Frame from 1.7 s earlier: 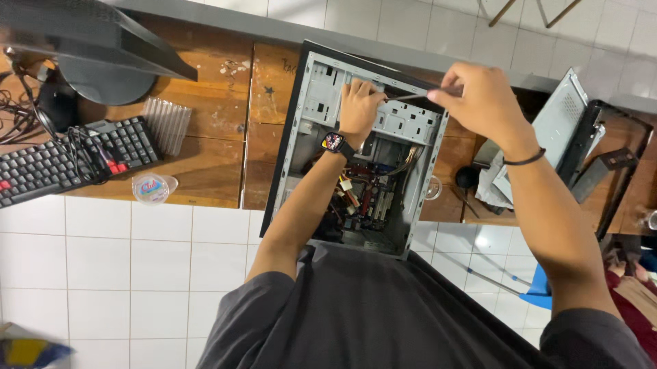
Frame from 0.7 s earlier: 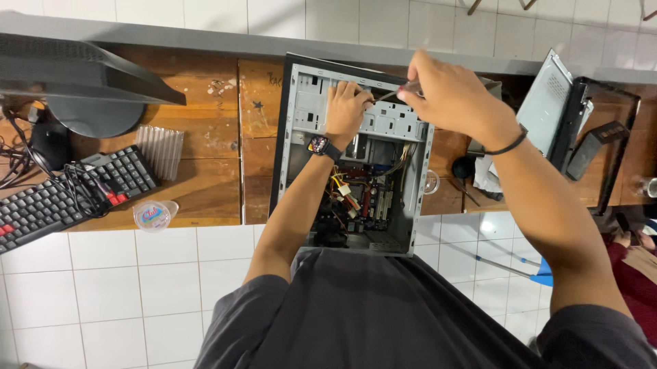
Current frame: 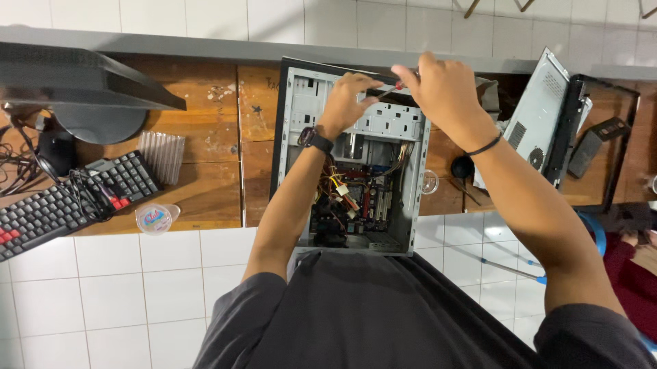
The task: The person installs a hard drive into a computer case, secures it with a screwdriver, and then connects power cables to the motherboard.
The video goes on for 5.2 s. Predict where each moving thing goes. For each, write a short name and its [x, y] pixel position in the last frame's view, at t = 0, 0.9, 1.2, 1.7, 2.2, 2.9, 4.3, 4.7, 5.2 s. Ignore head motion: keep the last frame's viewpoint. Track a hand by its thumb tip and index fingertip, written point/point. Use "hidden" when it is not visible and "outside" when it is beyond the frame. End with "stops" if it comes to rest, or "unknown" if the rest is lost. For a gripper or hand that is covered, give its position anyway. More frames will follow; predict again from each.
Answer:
red-handled screwdriver: [396, 87] [401, 81] [402, 82] [398, 79] [402, 73] [399, 80] [411, 72] hidden hidden
left hand: [393, 97]/[398, 76] [413, 90]/[419, 85] [418, 98]/[425, 74] [410, 90]/[420, 72] [412, 87]/[423, 69] [414, 92]/[420, 82] [446, 76]/[426, 86] [434, 69]/[423, 81] [424, 62]/[414, 77]
right hand: [388, 71]/[427, 88] [384, 66]/[422, 81] [400, 81]/[408, 72] [400, 83]/[404, 77] [397, 90]/[404, 65] [398, 81]/[401, 76] [403, 89]/[392, 79] [379, 78]/[372, 73] [390, 50]/[382, 82]

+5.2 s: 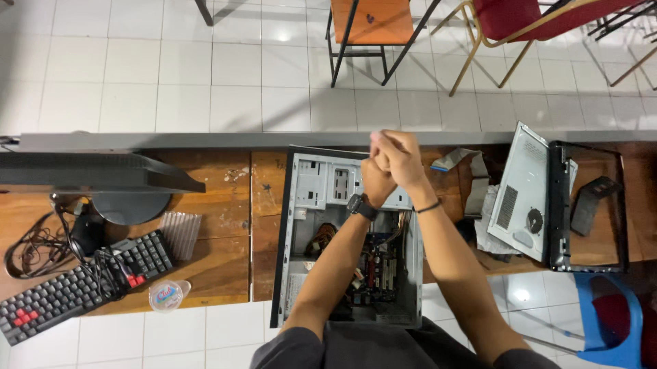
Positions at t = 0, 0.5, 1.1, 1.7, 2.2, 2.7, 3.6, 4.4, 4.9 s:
red-handled screwdriver: hidden hidden [387, 169] [395, 168] [461, 185] [522, 251] [504, 272] [505, 269] [533, 288]
left hand: [402, 147]/[395, 159] [412, 162]/[402, 165] [371, 210]/[365, 174] [378, 206]/[364, 173] [383, 208]/[357, 198] [378, 213]/[368, 211] [457, 257]/[456, 252] [467, 276]/[465, 270] [486, 279]/[483, 258]
right hand: [372, 141]/[368, 164] [394, 142]/[379, 161] [388, 138]/[398, 175] [426, 135]/[411, 173] [510, 165]/[485, 195] [585, 249]/[553, 268] [530, 256]/[496, 267] [539, 260]/[503, 264] [605, 294]/[555, 293]

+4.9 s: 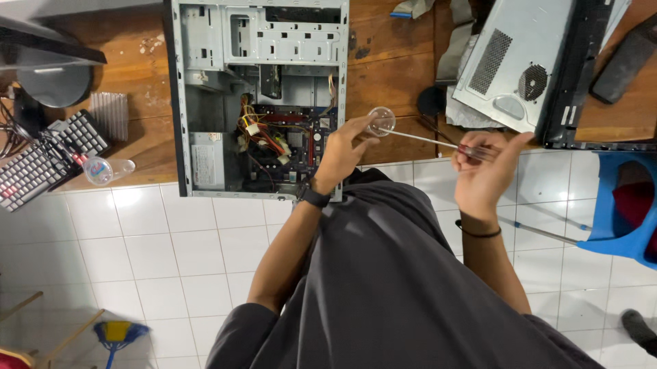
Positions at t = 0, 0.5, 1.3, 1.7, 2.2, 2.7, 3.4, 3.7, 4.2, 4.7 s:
red-handled screwdriver: [443, 145] [431, 153] [414, 147] [400, 150] [370, 150] [332, 138] [280, 73] [249, 52] [257, 53] [255, 52]
small metal screw: [378, 128] [359, 143] [336, 149] [318, 149] [285, 149] [244, 132] [230, 55] [207, 45] hidden hidden
left hand: [386, 136]/[386, 110] [365, 150]/[366, 134] [344, 152]/[344, 141] [330, 154]/[322, 147] [297, 151]/[291, 148] [256, 129]/[249, 123] [240, 72]/[214, 51] [234, 62]/[203, 35] [232, 60]/[206, 40] [223, 51]/[211, 42]
right hand: [530, 144]/[473, 151] [526, 145]/[467, 163] [505, 126]/[450, 151] [489, 132]/[438, 155] [449, 129]/[406, 155] [383, 106]/[356, 131] [322, 47]/[305, 71] [269, 17]/[266, 48] [279, 20]/[276, 51] [272, 27]/[271, 52]

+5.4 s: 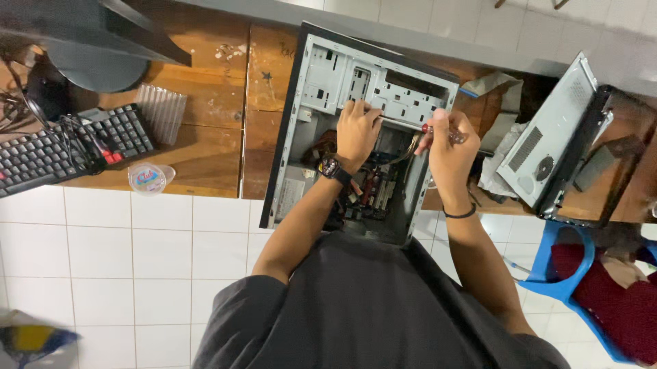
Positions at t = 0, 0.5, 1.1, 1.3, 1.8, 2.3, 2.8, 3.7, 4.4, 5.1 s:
red-handled screwdriver: [419, 127] [416, 119] [420, 115] [423, 114] [427, 108] [417, 109] [417, 102] [420, 102] [420, 100] [397, 94]
left hand: [391, 112]/[389, 106] [398, 109]/[391, 105] [390, 116]/[392, 101] [386, 112]/[392, 98] [426, 124]/[420, 122] [417, 122]/[421, 118] [400, 122]/[406, 111] [431, 110]/[444, 71] [434, 118]/[446, 108] [415, 115]/[428, 112]
right hand: [441, 116]/[430, 130] [422, 115]/[425, 120] [434, 117]/[445, 117] [438, 108]/[453, 119] [452, 96]/[453, 103] [413, 100]/[439, 103] [432, 106]/[442, 108] [428, 97]/[428, 86] [416, 113]/[424, 107] [395, 85]/[422, 104]

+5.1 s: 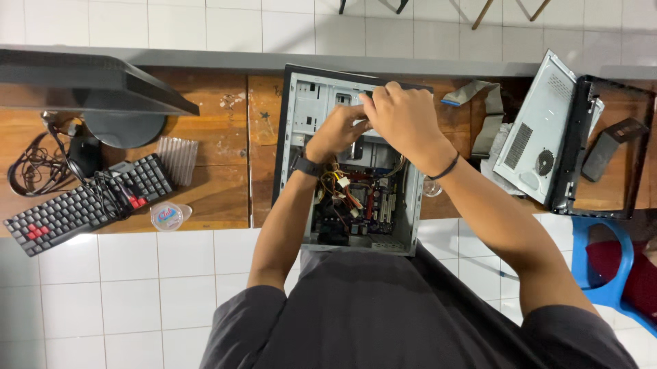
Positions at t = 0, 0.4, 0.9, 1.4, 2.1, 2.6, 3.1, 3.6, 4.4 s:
red-handled screwdriver: [364, 111] [377, 116] [365, 117] [367, 120] [380, 121] [382, 127] [378, 125] stops
left hand: [384, 126]/[394, 121] [395, 131]/[401, 115] [390, 126]/[398, 129] [396, 122]/[399, 118] [365, 158]/[362, 125] [366, 166]/[363, 121] stops
right hand: [361, 103]/[388, 116] [388, 120]/[397, 124] [370, 125]/[383, 122] [382, 124]/[394, 133] [395, 123]/[394, 102] [390, 127]/[407, 133] [399, 122]/[411, 132] [402, 122]/[401, 126] [391, 127]/[403, 137]

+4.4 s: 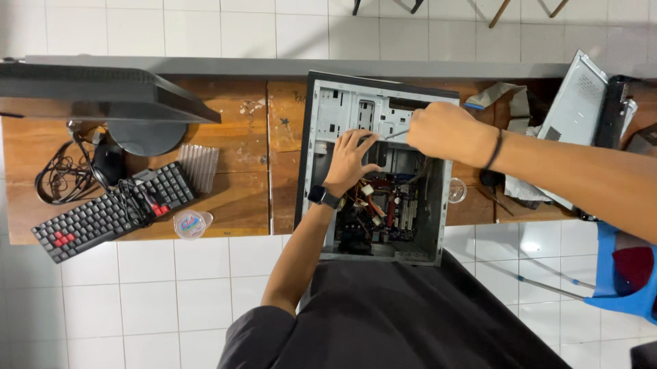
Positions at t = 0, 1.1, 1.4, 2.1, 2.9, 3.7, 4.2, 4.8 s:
right hand: [418, 134]/[430, 145] [422, 138]/[435, 148] [417, 127]/[430, 142] [411, 144]/[418, 154] [414, 128]/[425, 138] [414, 133]/[425, 147] [415, 146]/[426, 151] [415, 147]/[423, 152]

